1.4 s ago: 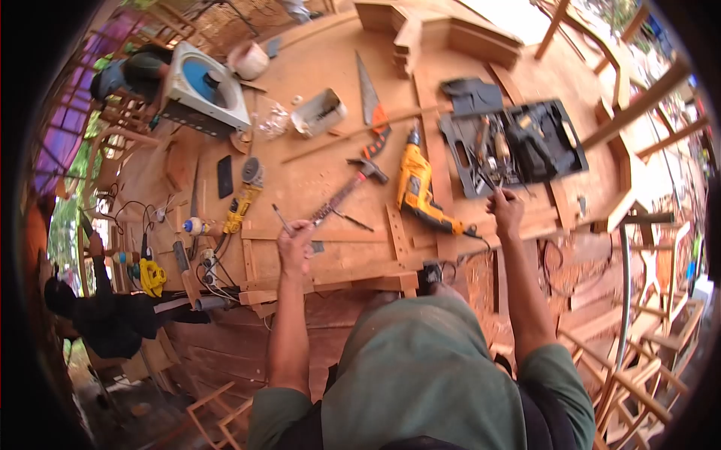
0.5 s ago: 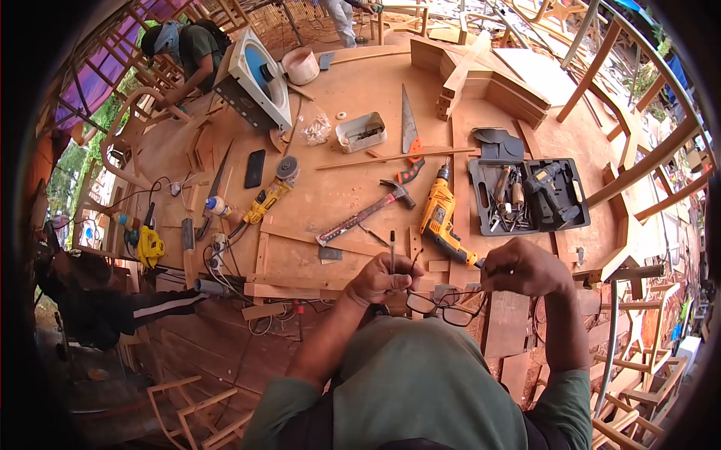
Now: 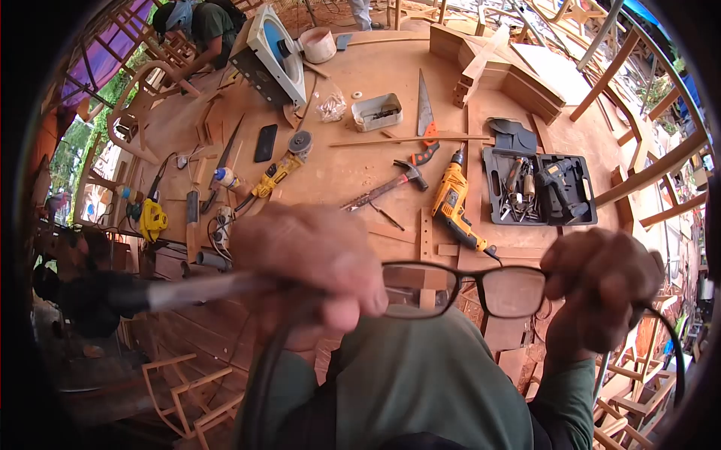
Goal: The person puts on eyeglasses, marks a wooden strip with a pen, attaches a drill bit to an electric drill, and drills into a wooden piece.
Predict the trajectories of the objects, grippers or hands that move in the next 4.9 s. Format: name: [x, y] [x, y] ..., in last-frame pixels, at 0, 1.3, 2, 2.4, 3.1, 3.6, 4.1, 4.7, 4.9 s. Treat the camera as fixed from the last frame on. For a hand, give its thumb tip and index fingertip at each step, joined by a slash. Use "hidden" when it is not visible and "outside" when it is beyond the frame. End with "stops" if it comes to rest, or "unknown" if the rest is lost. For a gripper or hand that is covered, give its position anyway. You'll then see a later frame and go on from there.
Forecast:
black-framed eyeglasses: [466, 283] [516, 382] hidden hidden hidden hidden hidden hidden hidden
ballpoint pen with black cap: [197, 291] [230, 395] [334, 298] [358, 250] [369, 229] [355, 227] [334, 224] [324, 220] [344, 230]
long thin wooden strip: [383, 229] [383, 229] [383, 229] [383, 229] [281, 227] [280, 140] [361, 242] [393, 282] [413, 287]
left hand: [342, 337]/[355, 285] outside [339, 366]/[349, 332] [360, 232]/[363, 225] [355, 232]/[358, 231] [269, 151]/[266, 145] [348, 208]/[348, 211] [327, 208]/[334, 195] [349, 216]/[366, 200]
right hand: [605, 336]/[598, 293] [577, 398]/[562, 388] [575, 320]/[570, 310] [491, 274]/[496, 272] [427, 334]/[431, 334] [404, 322]/[418, 314] [388, 300]/[405, 287] [394, 323]/[412, 312] [403, 323]/[419, 313]

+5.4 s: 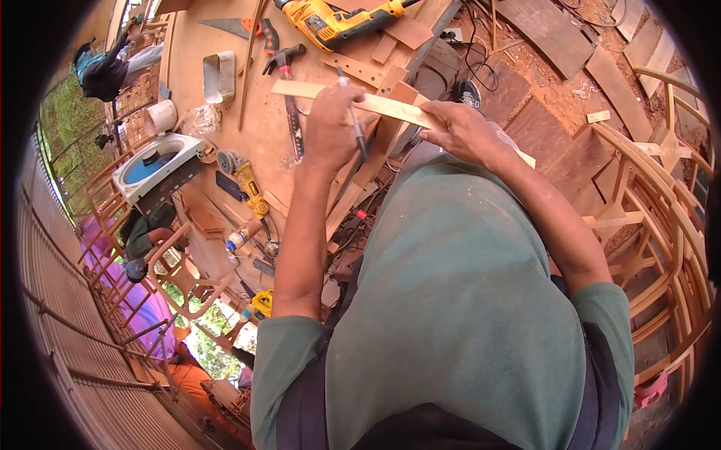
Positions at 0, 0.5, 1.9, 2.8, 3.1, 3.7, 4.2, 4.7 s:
ballpoint pen with black cap: [354, 115] [360, 97] [358, 98] [330, 63] [338, 93] [376, 123] [369, 139] [313, 38]
long thin wooden strip: [406, 112] [403, 86] [357, 98] [334, 77] [362, 43] [252, 4] [149, 142] outside
left hand: [374, 115]/[362, 92] [376, 105]/[374, 85] [375, 111]/[371, 88] [334, 42]/[361, 55] [354, 100]/[338, 124] [379, 135]/[380, 130] [372, 148]/[366, 155] [319, 47]/[332, 37]
right hand: [422, 133]/[423, 107] [414, 127]/[418, 109] [408, 124]/[419, 108] [409, 120]/[418, 108] [423, 121]/[432, 118] [400, 117]/[408, 117] [395, 152]/[404, 147] [413, 56]/[413, 59]

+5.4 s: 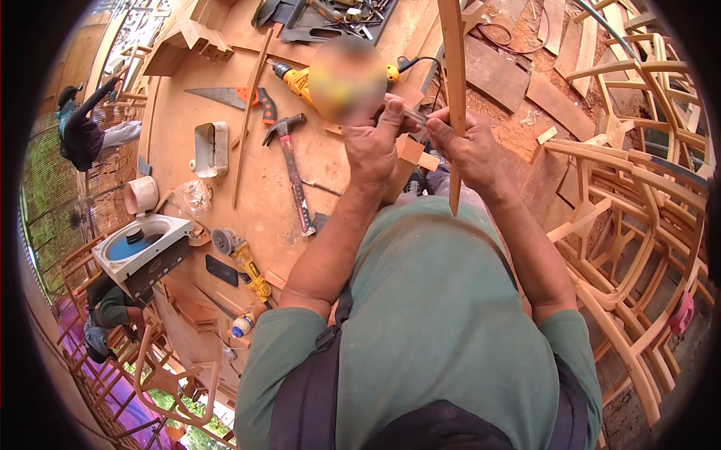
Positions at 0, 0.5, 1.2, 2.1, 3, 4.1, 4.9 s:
ballpoint pen with black cap: [412, 115] [356, 109] [352, 132] [366, 121] [364, 117] [385, 123] [392, 125]
long thin wooden strip: [455, 73] [444, 107] [418, 159] [415, 157] [405, 152] [409, 157] [411, 158]
left hand: [394, 101]/[399, 101] [338, 107]/[314, 89] [364, 110]/[381, 120] [368, 96]/[388, 115] [369, 94]/[387, 109] [405, 131]/[406, 131] [411, 134]/[406, 137]
right hand: [428, 121]/[427, 127] [431, 142]/[442, 129] [421, 176]/[426, 162] [423, 173]/[424, 164] stops

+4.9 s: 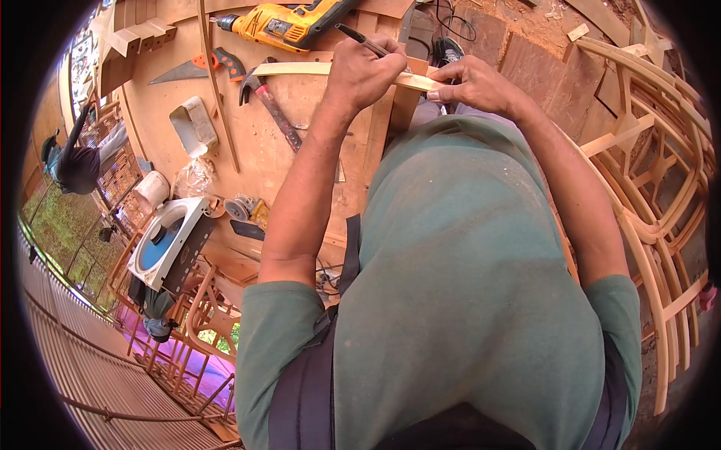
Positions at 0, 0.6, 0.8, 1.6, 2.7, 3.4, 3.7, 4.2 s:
ballpoint pen with black cap: [373, 47] [378, 48] [379, 48] [377, 48] [358, 69] [353, 153] [302, 154] [302, 91]
long thin wooden strip: [413, 81] [417, 81] [418, 82] [418, 82] [413, 86] [362, 134] [320, 10] [246, 34]
left hand: [402, 54]/[398, 58] [403, 57]/[399, 58] [401, 58]/[398, 59] [403, 55]/[400, 58] [386, 55]/[388, 44] [372, 147]/[348, 129] [320, 121]/[296, 108] [299, 41]/[300, 34]
right hand: [431, 96]/[430, 86] [431, 96]/[429, 86] [430, 96]/[429, 85] [432, 95]/[429, 85] [434, 102]/[432, 83] [443, 126]/[441, 95] [431, 82]/[450, 79] [420, 96]/[395, 46]

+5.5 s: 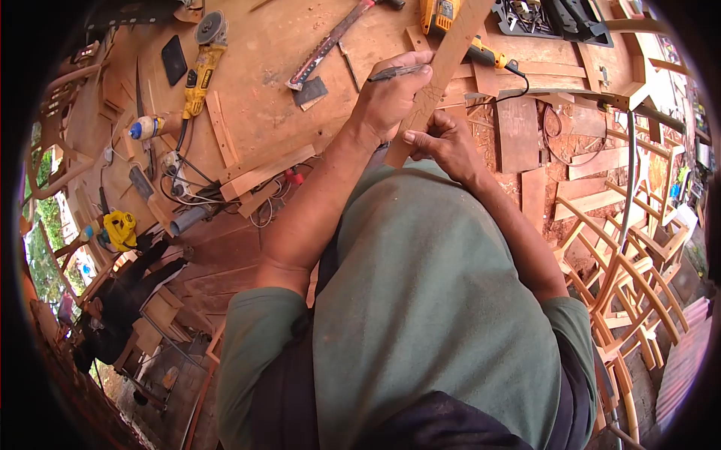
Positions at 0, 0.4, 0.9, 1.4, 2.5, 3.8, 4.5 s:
ballpoint pen with black cap: [399, 72] [394, 114] [393, 134] [411, 140] [433, 135] [434, 133] [423, 114]
long thin wooden strip: [447, 58] [421, 121] [482, 131] [492, 123] [490, 118] stops
left hand: [428, 71]/[437, 59] [403, 124]/[414, 119] [411, 144]/[409, 118] [431, 143]/[424, 122] [454, 130]/[442, 117] [455, 128]/[444, 118] [446, 88]/[433, 87]
right hand: [404, 133]/[409, 134] [429, 137]/[433, 110] [478, 148]/[477, 121] [484, 137]/[479, 113] [476, 129]/[472, 115] stops

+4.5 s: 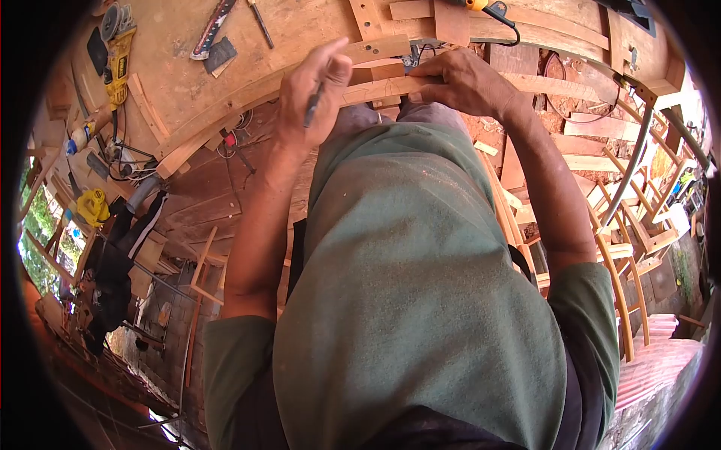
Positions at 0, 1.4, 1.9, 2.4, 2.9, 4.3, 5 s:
ballpoint pen with black cap: [317, 96] [333, 75] [337, 75] [336, 74] [337, 73] [335, 78] [276, 100]
long thin wooden strip: [437, 83] [430, 83] [433, 83] [432, 83] [434, 84] [472, 131] [452, 131]
left hand: [347, 58]/[346, 45] [371, 72]/[370, 74] [371, 72]/[372, 76] [372, 72]/[373, 75] [373, 72]/[370, 75] [373, 73]/[371, 73] [308, 70]/[305, 58]
right hand: [413, 96]/[413, 75] [413, 95]/[412, 73] [416, 96]/[417, 75] [415, 97]/[416, 75] [416, 99]/[417, 75] [433, 146]/[432, 123] [437, 146]/[435, 122]

